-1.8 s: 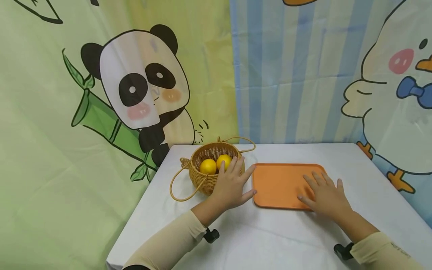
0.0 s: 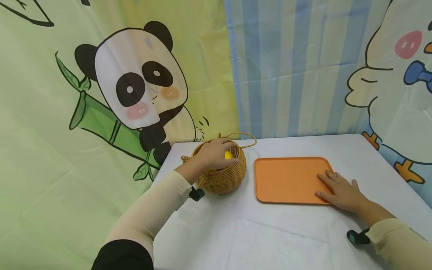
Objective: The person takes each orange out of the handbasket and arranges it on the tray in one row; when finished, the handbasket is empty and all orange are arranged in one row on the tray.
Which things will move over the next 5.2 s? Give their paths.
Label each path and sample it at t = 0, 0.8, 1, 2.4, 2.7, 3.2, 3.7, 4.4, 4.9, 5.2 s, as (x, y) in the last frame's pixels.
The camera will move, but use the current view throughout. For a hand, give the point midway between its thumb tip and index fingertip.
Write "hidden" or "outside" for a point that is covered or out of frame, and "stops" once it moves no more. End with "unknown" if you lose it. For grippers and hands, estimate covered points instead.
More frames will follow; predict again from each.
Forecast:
left hand: (237, 153) (230, 153) (230, 153) (230, 153) (230, 153) (230, 155) stops

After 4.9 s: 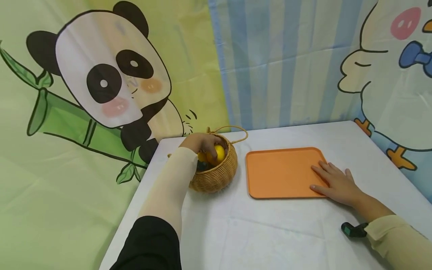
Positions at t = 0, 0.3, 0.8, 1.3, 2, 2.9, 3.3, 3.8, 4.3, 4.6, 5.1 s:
yellow-orange fruit: (217, 154) (217, 153) (217, 152) (215, 149) (220, 142) (235, 135) (246, 135) (264, 141) (274, 142) (280, 142) (286, 148)
left hand: (220, 154) (220, 154) (219, 154) (217, 150) (222, 141) (236, 133) (248, 132) (265, 139) (276, 141) (282, 140) (289, 145)

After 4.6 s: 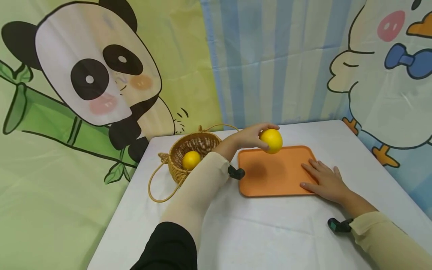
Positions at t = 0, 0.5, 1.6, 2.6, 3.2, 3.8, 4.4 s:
yellow-orange fruit: (271, 141) (277, 146) (290, 155) (299, 152) (302, 150) (305, 148) (306, 148)
left hand: (273, 139) (280, 144) (290, 152) (300, 148) (302, 146) (304, 145) (305, 145)

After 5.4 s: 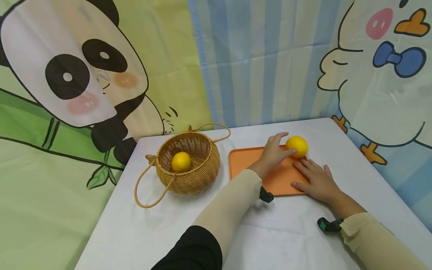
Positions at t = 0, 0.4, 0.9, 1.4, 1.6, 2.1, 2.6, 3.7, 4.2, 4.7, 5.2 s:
left hand: (292, 141) (293, 137) (294, 131) (289, 123) (285, 122) (272, 121) (261, 121) (230, 122) (216, 121) (201, 128) (197, 145)

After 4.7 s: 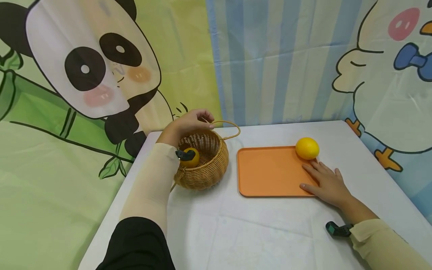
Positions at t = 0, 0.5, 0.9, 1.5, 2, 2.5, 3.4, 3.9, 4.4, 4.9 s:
yellow-orange fruit: (191, 157) (191, 157) (191, 157) (194, 158) (197, 156) (197, 156) (202, 152) (204, 148) (203, 143) (208, 136)
left hand: (211, 125) (207, 141) (204, 147) (200, 154) (200, 156) (200, 157) (204, 151) (206, 146) (206, 141) (209, 133)

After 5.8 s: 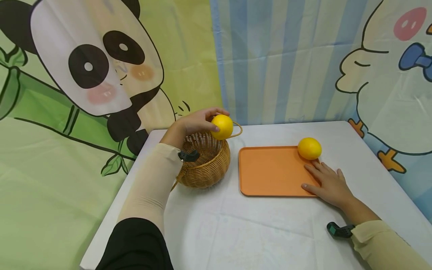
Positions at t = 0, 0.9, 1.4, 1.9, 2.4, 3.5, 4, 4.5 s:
yellow-orange fruit: (222, 127) (244, 124) (253, 125) (262, 129) (266, 137) (264, 151) stops
left hand: (222, 122) (244, 118) (254, 119) (263, 124) (268, 132) (266, 146) stops

